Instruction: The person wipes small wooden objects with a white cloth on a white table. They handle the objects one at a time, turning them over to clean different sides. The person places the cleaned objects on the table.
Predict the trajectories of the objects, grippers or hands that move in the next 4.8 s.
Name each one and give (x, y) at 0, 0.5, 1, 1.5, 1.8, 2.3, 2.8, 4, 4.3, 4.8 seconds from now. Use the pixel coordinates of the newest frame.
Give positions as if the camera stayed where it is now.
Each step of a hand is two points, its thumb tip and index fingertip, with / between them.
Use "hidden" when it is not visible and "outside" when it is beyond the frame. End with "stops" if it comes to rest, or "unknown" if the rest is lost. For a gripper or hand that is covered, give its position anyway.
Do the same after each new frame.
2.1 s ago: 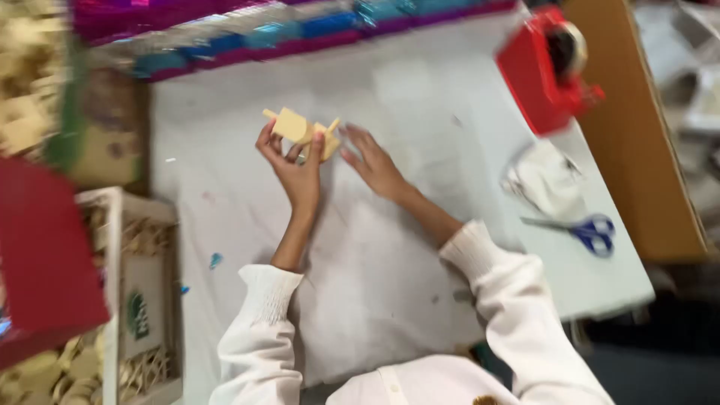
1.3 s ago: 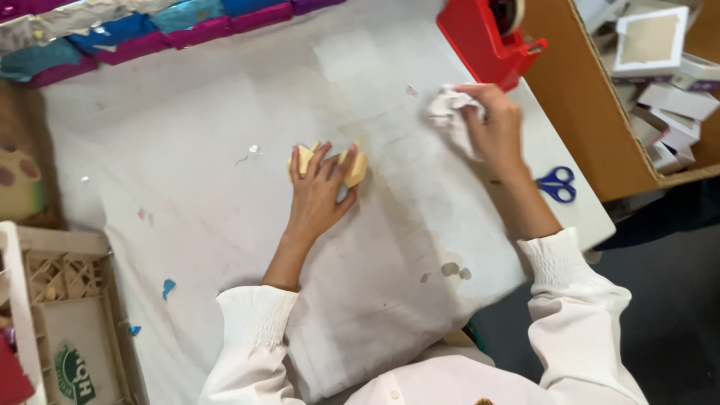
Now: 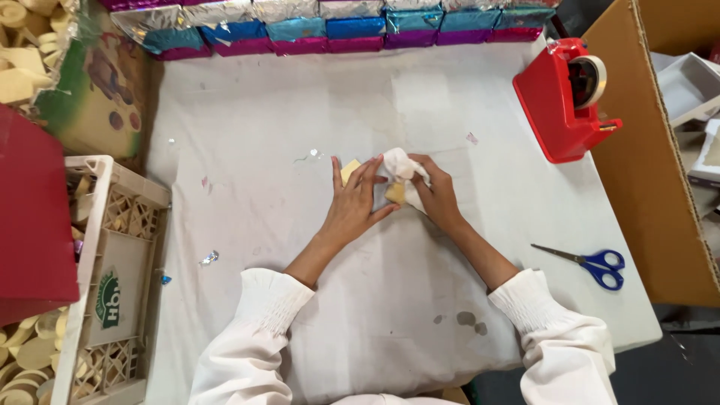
white cloth: (405, 171) (399, 186) (427, 158) (406, 169) (402, 186) (408, 170) (409, 169) (409, 176) (411, 176) (405, 184)
left hand: (399, 208)/(376, 155) (397, 206)/(381, 159) (398, 202)/(383, 159) (399, 203)/(384, 159) (398, 202)/(386, 157) (402, 202)/(387, 158) (401, 198)/(385, 155) (405, 195)/(391, 152) stops
right hand: (413, 174)/(408, 157) (404, 187)/(398, 169) (434, 156)/(430, 148) (411, 170)/(411, 159) (396, 190)/(400, 168) (416, 167)/(411, 162) (418, 168)/(417, 164) (411, 173)/(412, 161) (412, 173)/(411, 160) (398, 189)/(396, 166)

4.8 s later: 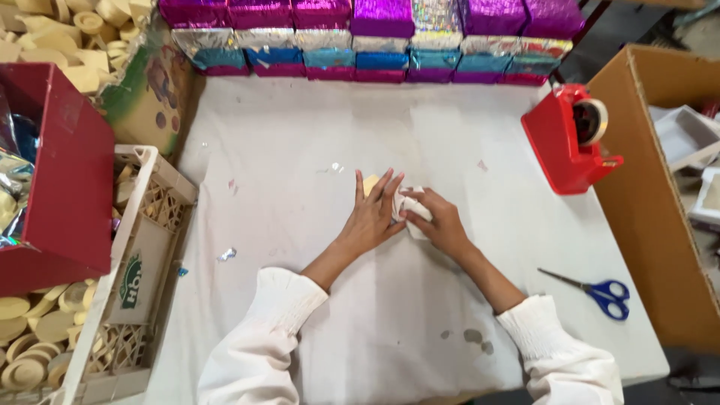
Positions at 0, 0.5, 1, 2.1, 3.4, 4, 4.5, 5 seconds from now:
white cloth: (412, 208) (428, 191) (435, 193) (416, 203) stops
right hand: (405, 213)/(404, 191) (434, 197)/(432, 192) (444, 193)/(445, 183) (417, 201)/(416, 189) stops

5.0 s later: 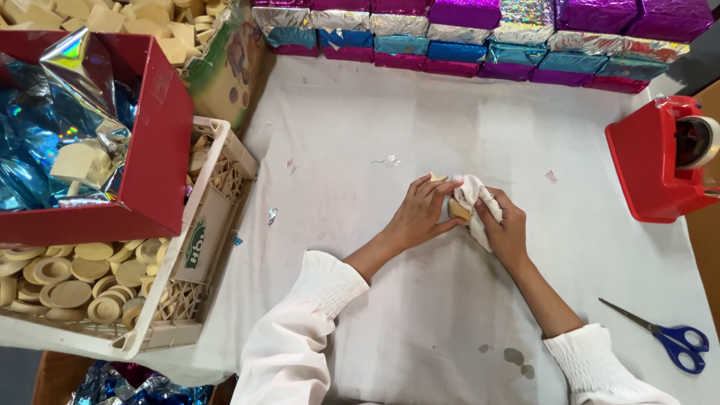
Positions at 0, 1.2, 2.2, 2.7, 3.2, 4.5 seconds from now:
white cloth: (477, 202) (493, 193) (461, 213) (481, 209) (470, 214) (465, 213)
left hand: (464, 222)/(459, 179) (466, 221)/(459, 181) (460, 223)/(452, 189) (460, 224)/(452, 184) (459, 224)/(458, 201) (454, 219)/(451, 205)
right hand: (478, 200)/(481, 189) (499, 196)/(501, 184) (461, 220)/(466, 199) (482, 208)/(480, 195) (470, 214)/(475, 198) (461, 218)/(464, 195)

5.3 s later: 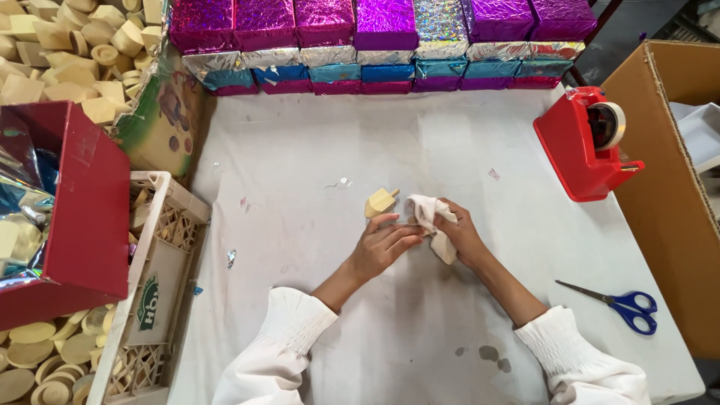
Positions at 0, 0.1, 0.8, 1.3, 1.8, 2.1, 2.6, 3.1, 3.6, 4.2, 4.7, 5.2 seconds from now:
white cloth: (432, 220) (435, 220) (436, 217) (441, 213) (442, 207) (427, 221) (443, 216) (445, 215) (446, 217) (420, 224) (426, 222) (426, 228)
wooden dreidel: (425, 228) (427, 228) (423, 222) (433, 230) (424, 222) (423, 220) (420, 216) (428, 220) (413, 215) (410, 222) stops
left hand: (415, 240)/(417, 237) (415, 240)/(417, 237) (414, 238)/(421, 235) (428, 243)/(420, 218) (425, 238)/(419, 207) (414, 232)/(411, 210) (420, 229)/(416, 202) (423, 236)/(419, 214) (417, 226)/(397, 213) (411, 240)/(401, 218) (412, 235)/(399, 217) (412, 241)/(407, 226)
right hand: (433, 215)/(426, 206) (436, 212)/(429, 206) (438, 205)/(429, 204) (445, 203)/(435, 205) (453, 200)/(438, 194) (416, 226)/(421, 199) (435, 211)/(432, 196) (446, 205)/(441, 203) (454, 203)/(441, 198) (408, 232)/(419, 200) (419, 228)/(419, 211) (415, 231)/(419, 217)

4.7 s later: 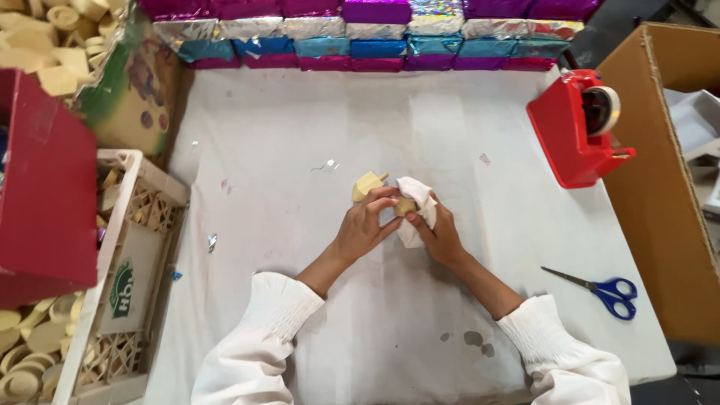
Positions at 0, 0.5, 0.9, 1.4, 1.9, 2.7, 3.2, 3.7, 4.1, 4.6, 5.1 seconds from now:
white cloth: (416, 205) (416, 211) (431, 200) (451, 181) (409, 178) (408, 204) (468, 148) (418, 183) (404, 187) (425, 175) (427, 181)
wooden dreidel: (405, 207) (402, 208) (414, 195) (411, 195) (409, 200) (411, 193) (412, 188) (410, 188) (408, 189) (406, 189) (404, 199)
left hand: (402, 218)/(389, 199) (402, 224)/(397, 209) (401, 211)/(401, 190) (395, 210)/(393, 204) (397, 212)/(395, 209) (404, 214)/(399, 208) (402, 200)/(391, 201) (402, 207)/(398, 203) (386, 206)/(387, 199) (394, 202)/(390, 203) (394, 210)/(386, 213)
right hand: (409, 211)/(409, 194) (405, 214)/(409, 199) (428, 193)/(432, 186) (459, 176)/(452, 163) (412, 173)/(414, 171) (404, 193)/(408, 189) (480, 128)/(462, 127) (425, 163)/(418, 162) (402, 183)/(409, 174) (426, 174)/(421, 165) (432, 173)/(427, 167)

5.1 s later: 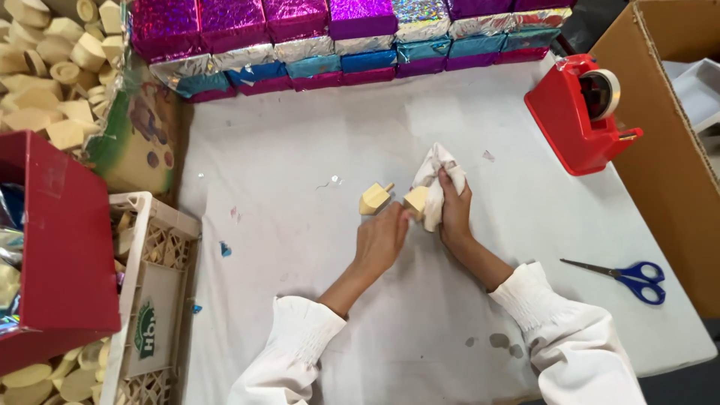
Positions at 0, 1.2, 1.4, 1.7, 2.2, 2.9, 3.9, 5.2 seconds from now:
white cloth: (436, 180) (414, 198) (416, 200) (425, 175) (433, 185) (440, 175) (465, 166) (410, 196)
wooden dreidel: (416, 200) (408, 187) (410, 187) (415, 183) (417, 191) (427, 199) (446, 187) hidden
right hand: (441, 171)/(435, 166) (403, 196)/(412, 173) (403, 196)/(412, 175) (427, 183)/(423, 168) (436, 172)/(425, 164) (438, 170)/(430, 167) (463, 151)/(459, 147) (414, 182)/(407, 178)

